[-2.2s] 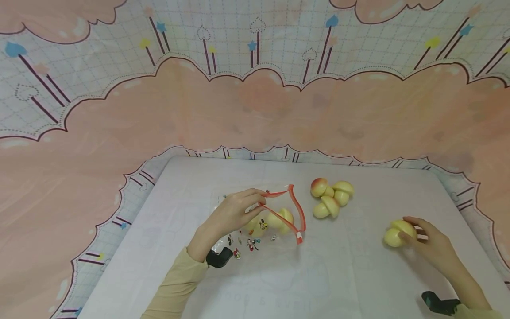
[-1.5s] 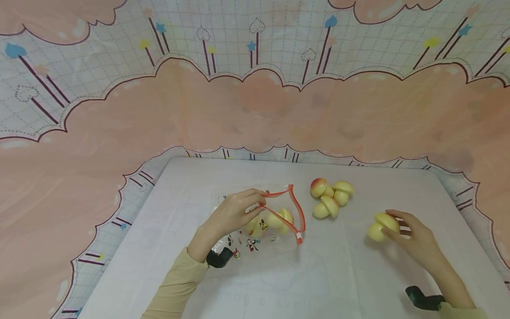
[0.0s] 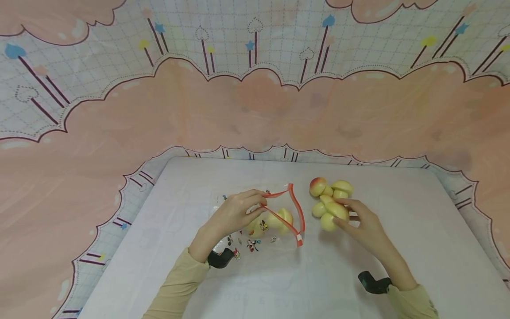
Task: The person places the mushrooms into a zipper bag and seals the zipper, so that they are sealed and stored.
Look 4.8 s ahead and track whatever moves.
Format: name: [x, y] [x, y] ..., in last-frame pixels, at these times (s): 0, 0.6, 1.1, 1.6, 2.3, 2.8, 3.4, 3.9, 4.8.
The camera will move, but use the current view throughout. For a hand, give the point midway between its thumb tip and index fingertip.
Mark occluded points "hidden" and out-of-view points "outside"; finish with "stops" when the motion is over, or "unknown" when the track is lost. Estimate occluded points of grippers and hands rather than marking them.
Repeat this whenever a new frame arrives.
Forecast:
yellow toy mushroom: [334, 215] [316, 213] [302, 217] [291, 222] [278, 229] [271, 239] [267, 251] stops
right hand: [329, 210] [310, 208] [297, 212] [287, 217] [283, 222] [280, 223] [278, 229] [284, 226] [308, 220]

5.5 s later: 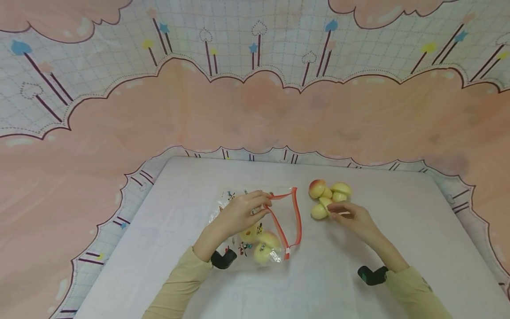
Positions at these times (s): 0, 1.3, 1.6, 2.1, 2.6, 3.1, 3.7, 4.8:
yellow toy mushroom with red-tipped cap: [323, 209] [323, 208] [323, 209] [323, 208] [324, 209] [326, 208] [326, 206] [309, 215]
right hand: [324, 211] [323, 202] [322, 203] [321, 203] [323, 204] [326, 203] [327, 203] [309, 212]

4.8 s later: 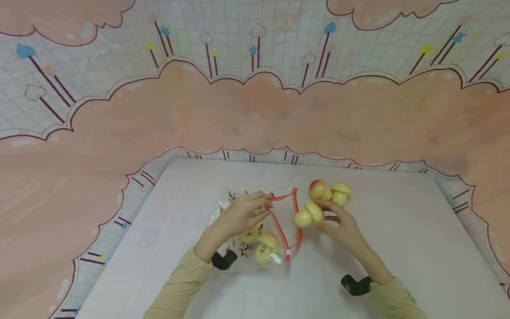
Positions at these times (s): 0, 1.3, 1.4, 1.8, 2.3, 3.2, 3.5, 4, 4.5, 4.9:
yellow toy mushroom with red-tipped cap: [309, 214] [277, 226] [277, 227] [279, 229] stops
right hand: [309, 212] [277, 221] [277, 224] [284, 227] [300, 228] [327, 216] [332, 211] [336, 201] [340, 191] [340, 186]

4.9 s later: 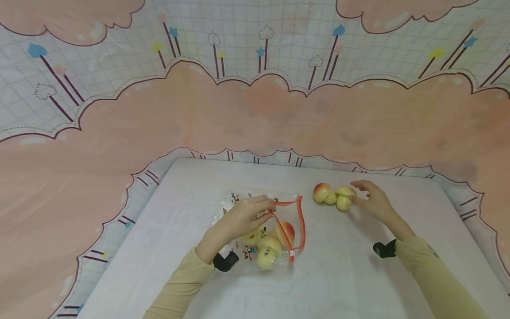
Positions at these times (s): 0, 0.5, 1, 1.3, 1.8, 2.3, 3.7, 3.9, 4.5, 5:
yellow toy mushroom: [345, 198] [345, 198] [345, 198] [345, 199] [345, 199] [346, 199] [339, 203] [336, 206] [323, 216] [307, 220]
right hand: [345, 189] [342, 190] [341, 188] [341, 188] [342, 189] [343, 189] [337, 194] [333, 198] [321, 208] [307, 214]

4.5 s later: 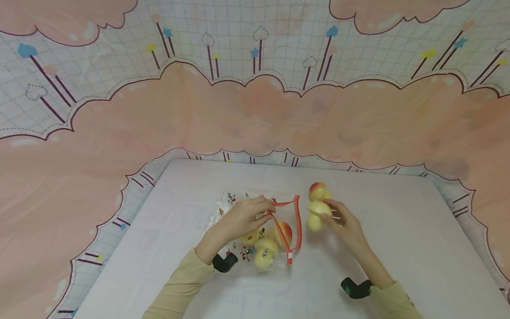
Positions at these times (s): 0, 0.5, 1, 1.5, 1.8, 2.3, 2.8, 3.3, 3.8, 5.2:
yellow toy mushroom: [318, 215] [303, 220] [290, 220] [282, 223] [278, 226] [273, 225] [270, 225] stops
right hand: [317, 207] [303, 213] [291, 218] [285, 219] [283, 223] [278, 224] [275, 223] [286, 223] [301, 218] [319, 198]

